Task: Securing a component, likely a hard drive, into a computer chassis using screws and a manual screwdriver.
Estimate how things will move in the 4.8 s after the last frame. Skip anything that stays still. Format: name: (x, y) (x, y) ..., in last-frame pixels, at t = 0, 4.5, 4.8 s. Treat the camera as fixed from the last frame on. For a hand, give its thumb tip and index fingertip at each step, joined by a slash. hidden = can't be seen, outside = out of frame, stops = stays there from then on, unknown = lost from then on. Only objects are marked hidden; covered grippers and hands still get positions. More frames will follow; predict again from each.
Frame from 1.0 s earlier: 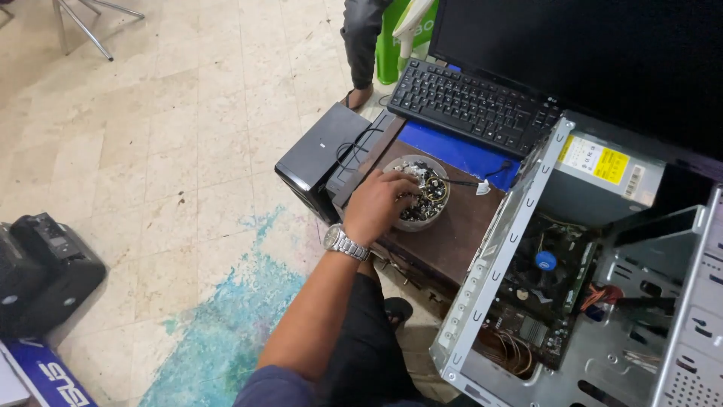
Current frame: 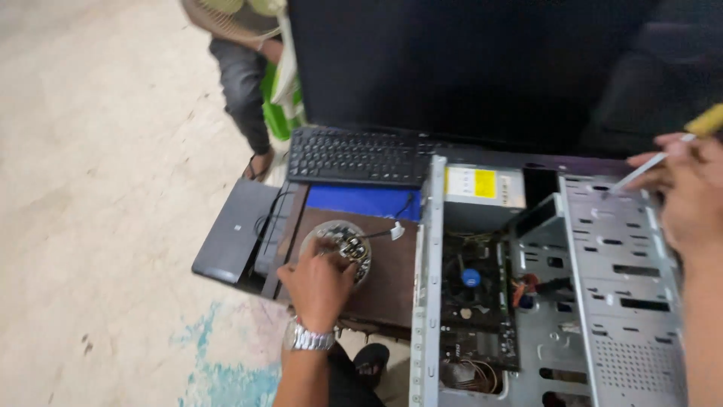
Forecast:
yellow-handled screwdriver: (685, 139) hidden (649, 208)
small metal screw: hidden (355, 294) (404, 297)
left hand: (353, 265)/(349, 267) (356, 300)/(344, 282) (402, 298)/(391, 289)

